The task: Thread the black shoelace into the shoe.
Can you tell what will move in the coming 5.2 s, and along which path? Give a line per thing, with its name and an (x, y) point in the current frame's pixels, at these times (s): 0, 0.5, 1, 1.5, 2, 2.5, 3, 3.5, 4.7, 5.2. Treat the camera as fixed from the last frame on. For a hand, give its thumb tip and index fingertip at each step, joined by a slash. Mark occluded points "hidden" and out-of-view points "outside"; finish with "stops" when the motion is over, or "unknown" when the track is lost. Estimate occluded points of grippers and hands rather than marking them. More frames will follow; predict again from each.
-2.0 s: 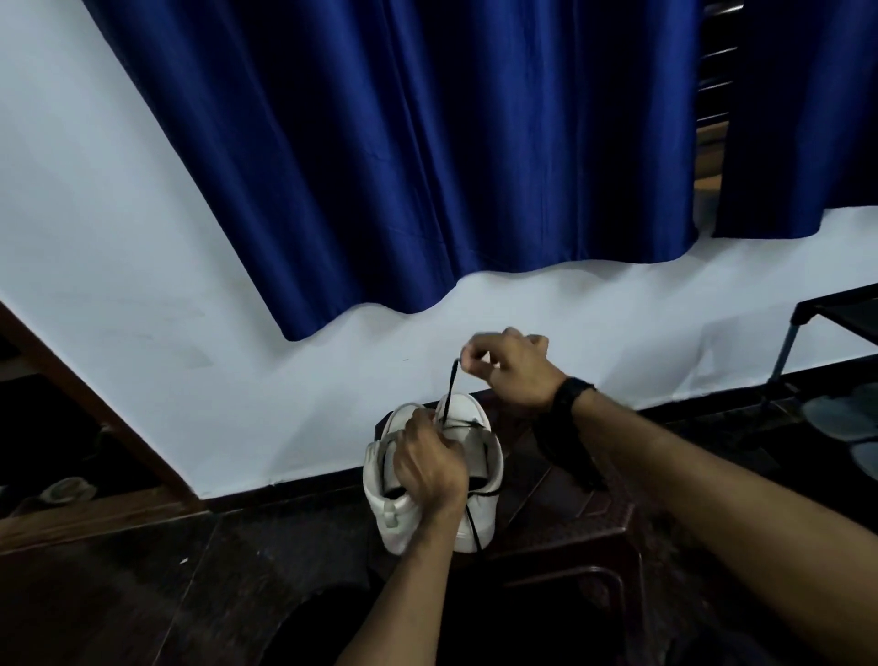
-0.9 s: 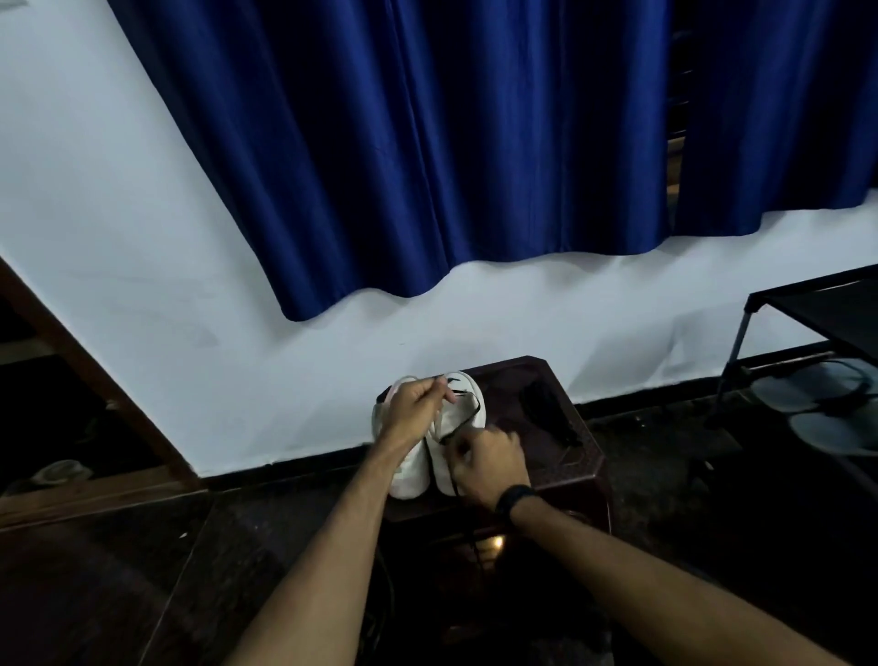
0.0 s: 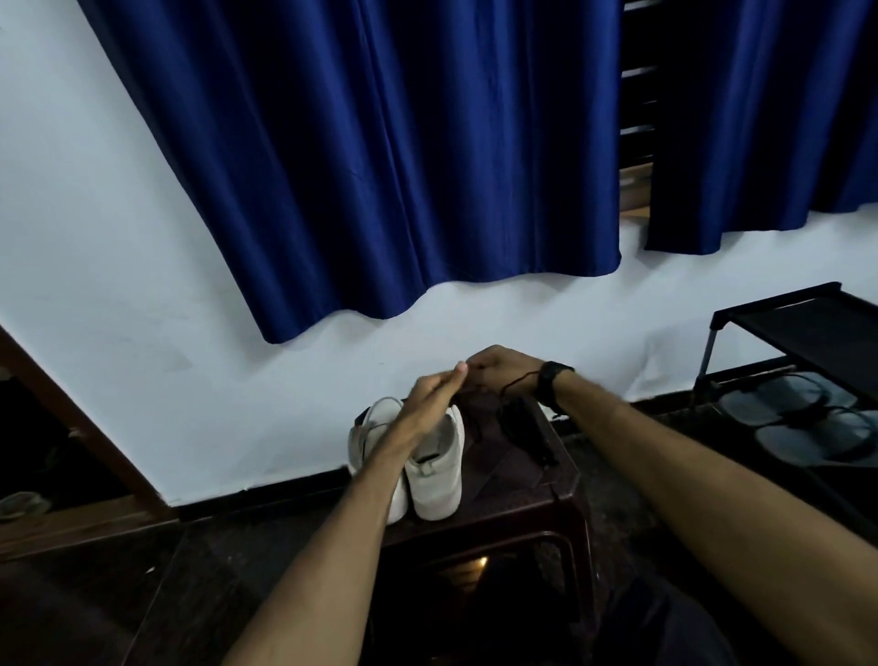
black shoelace: (460, 391) (440, 437) (452, 407) (439, 419) (430, 420) (438, 441) (435, 437) (434, 449) stops
left hand: (463, 366)/(473, 387) (411, 364)/(403, 365) (461, 379)/(468, 391) (430, 357)/(440, 373) (409, 346)/(409, 343) (444, 404)/(433, 425) (442, 415)/(444, 415) (436, 419)/(443, 415) (441, 419)/(450, 413) (456, 406)/(450, 415)
right hand: (459, 377)/(467, 397) (470, 313)/(464, 321) (451, 319)/(440, 317) (444, 378)/(454, 394) (466, 412)/(469, 416) (452, 363)/(447, 367) (467, 404)/(464, 412) (462, 412)/(466, 409) (456, 410)/(475, 388) (459, 409)/(481, 393)

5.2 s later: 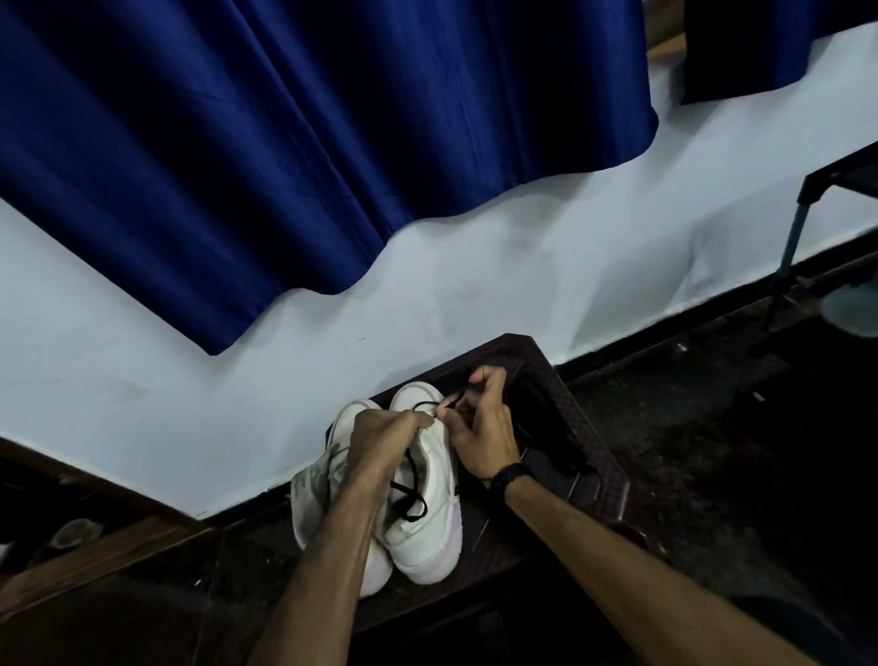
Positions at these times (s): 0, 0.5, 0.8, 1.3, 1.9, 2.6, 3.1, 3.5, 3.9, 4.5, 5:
black shoelace: (414, 474) (412, 483) (414, 483) (413, 472) (405, 444) (254, 362) (182, 394) (303, 522) (351, 526) (353, 458) (299, 463)
white sneaker: (424, 486) (424, 488) (424, 487) (423, 488) (411, 496) (401, 503) (402, 510) (402, 510) (402, 510) (397, 516) (359, 570)
left hand: (433, 413)/(429, 424) (424, 442)/(428, 424) (426, 438)/(430, 421) (428, 432)/(427, 423) (398, 410)/(405, 408) (19, 163)/outside outside (214, 402)/(232, 403) (391, 450)/(387, 484) (323, 456)/(317, 451) (273, 414)/(269, 408)
right hand: (441, 409)/(467, 383) (443, 412)/(468, 385) (444, 414)/(465, 386) (433, 414)/(462, 378) (405, 461)/(449, 408) (418, 463)/(430, 423) (300, 430)/(297, 442) (312, 504)/(320, 512) (346, 519)/(354, 513) (415, 477)/(431, 447) (392, 457)/(416, 434)

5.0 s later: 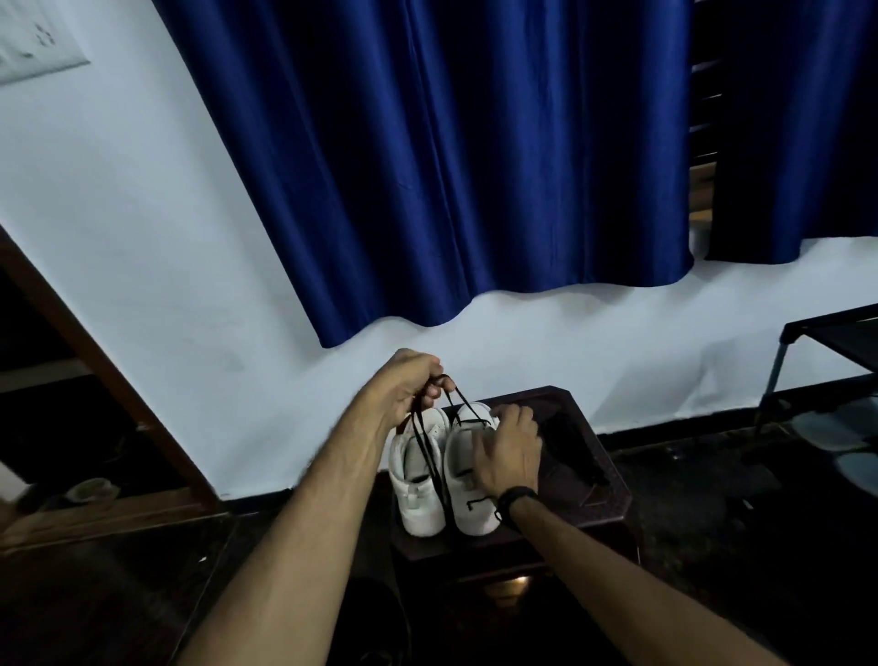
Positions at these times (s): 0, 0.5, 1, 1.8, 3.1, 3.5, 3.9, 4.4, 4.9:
black shoelace: (442, 405) (436, 371) (448, 321) (452, 304) (447, 293) (447, 296) (461, 318) (467, 442) (470, 427)
left hand: (432, 374)/(437, 367) (412, 306)/(419, 301) (387, 201)/(410, 199) (400, 161)/(425, 136) (404, 57)/(404, 57) (413, 61)/(409, 47) (381, 110)/(393, 132) (361, 368)/(351, 352) (459, 444)/(450, 449)
right hand: (478, 430)/(492, 423) (465, 307)/(461, 315) (452, 220)/(442, 247) (478, 166)/(441, 160) (417, 38)/(419, 45) (412, 32)/(419, 29) (444, 111)/(447, 122) (502, 322)/(510, 330) (486, 450)/(489, 440)

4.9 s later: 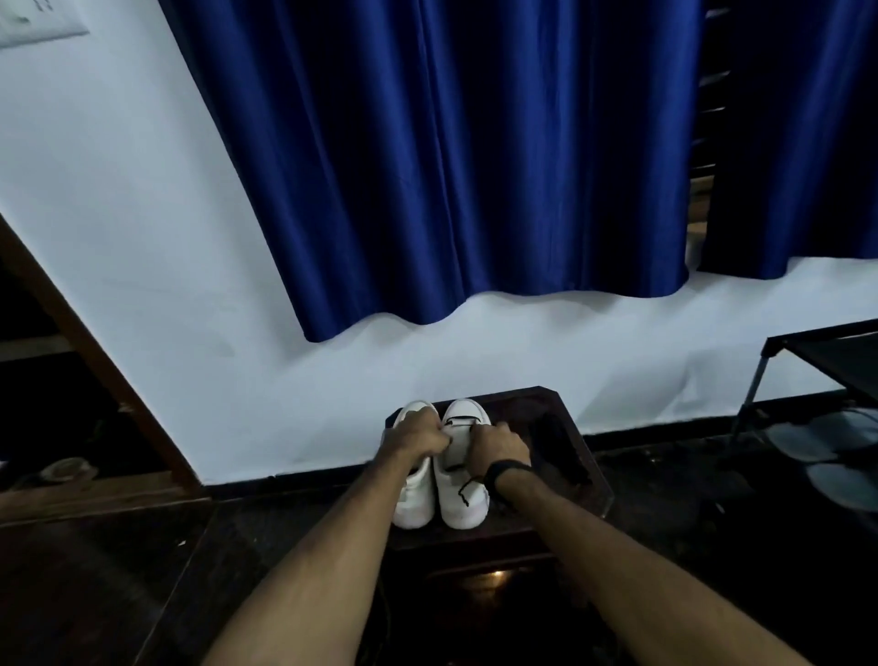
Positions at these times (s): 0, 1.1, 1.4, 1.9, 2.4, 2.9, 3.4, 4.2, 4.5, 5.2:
black shoelace: (460, 423) (447, 427) (452, 426) (455, 429) (449, 425) (445, 427) (451, 427) (449, 425) (448, 421) (421, 429)
left hand: (448, 439)/(439, 444) (406, 402)/(394, 414) (437, 417)/(433, 421) (439, 429)/(441, 446) (438, 432)/(446, 434) (434, 435)/(445, 436) (450, 425)/(442, 428) (440, 428)/(440, 421) (431, 425)/(429, 414) (385, 413)/(378, 414)
right hand: (474, 446)/(478, 436) (463, 413)/(457, 423) (460, 435)/(459, 437) (467, 418)/(457, 417) (468, 415)/(461, 413) (462, 414)/(456, 416) (466, 421)/(462, 400) (464, 423)/(461, 398) (462, 425)/(461, 400) (458, 433)/(449, 420)

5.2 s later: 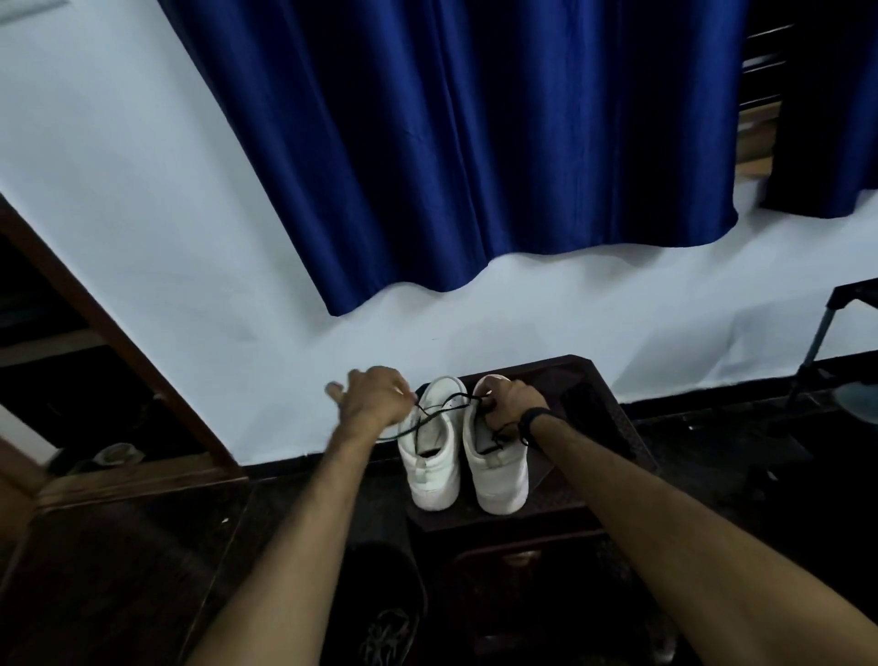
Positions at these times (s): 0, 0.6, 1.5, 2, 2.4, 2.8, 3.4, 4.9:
black shoelace: (446, 406) (454, 390) (488, 397) (489, 394) (455, 362) (454, 356) (488, 395) (435, 417)
left hand: (408, 392)/(400, 393) (409, 369)/(421, 369) (473, 404)/(473, 411) (468, 412)/(467, 412) (462, 326)/(454, 340) (424, 314)/(427, 314) (493, 364)/(487, 390) (507, 399)/(510, 404)
right hand: (486, 409)/(476, 396) (491, 399)/(481, 392) (528, 414)/(511, 382) (526, 415)/(508, 385) (485, 400)/(479, 391) (478, 339)/(470, 366) (492, 381)/(491, 386) (535, 419)/(515, 414)

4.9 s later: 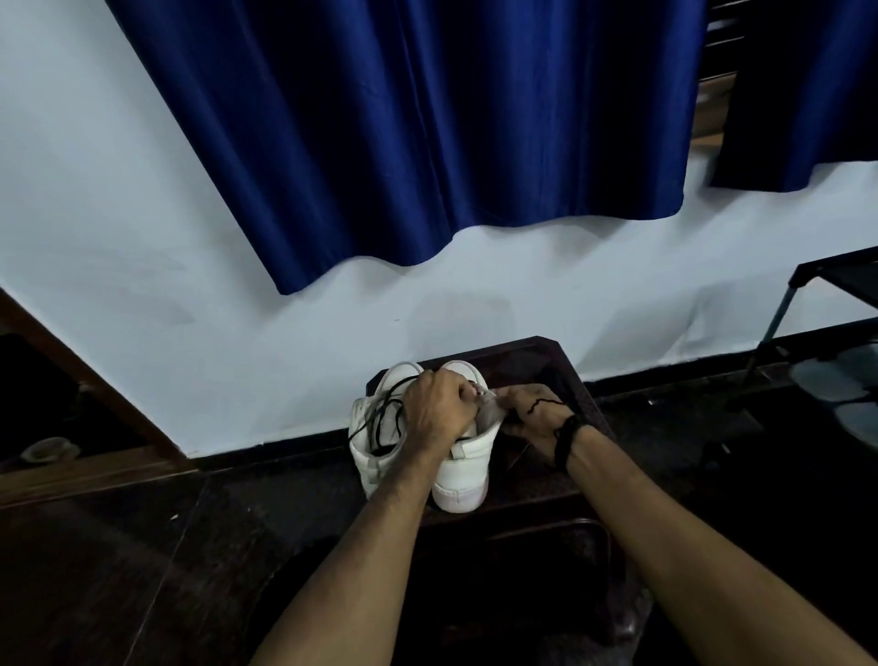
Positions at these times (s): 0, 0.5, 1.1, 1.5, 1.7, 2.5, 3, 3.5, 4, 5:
black shoelace: (391, 409) (391, 409) (390, 408) (394, 406) (391, 406) (397, 398) (463, 392) (466, 388) (568, 358) (480, 351)
white sneaker: (464, 439) (464, 439) (463, 440) (463, 440) (462, 439) (464, 439) (464, 439) (463, 439) (462, 438) (458, 459)
left hand: (469, 387)/(473, 393) (470, 390)/(477, 389) (470, 395)/(466, 407) (461, 400)/(464, 405) (464, 394)/(460, 406) (472, 391)/(466, 400) (470, 394)/(463, 390) (442, 406)/(442, 373) (427, 414)/(419, 380) (469, 330)/(501, 348)
right hand: (500, 408)/(478, 404) (499, 403)/(479, 404) (489, 391)/(479, 393) (482, 397)/(475, 400) (480, 395)/(474, 406) (484, 392)/(480, 396) (510, 386)/(504, 387) (527, 381)/(525, 394) (689, 250)/(682, 263) (481, 300)/(481, 318)

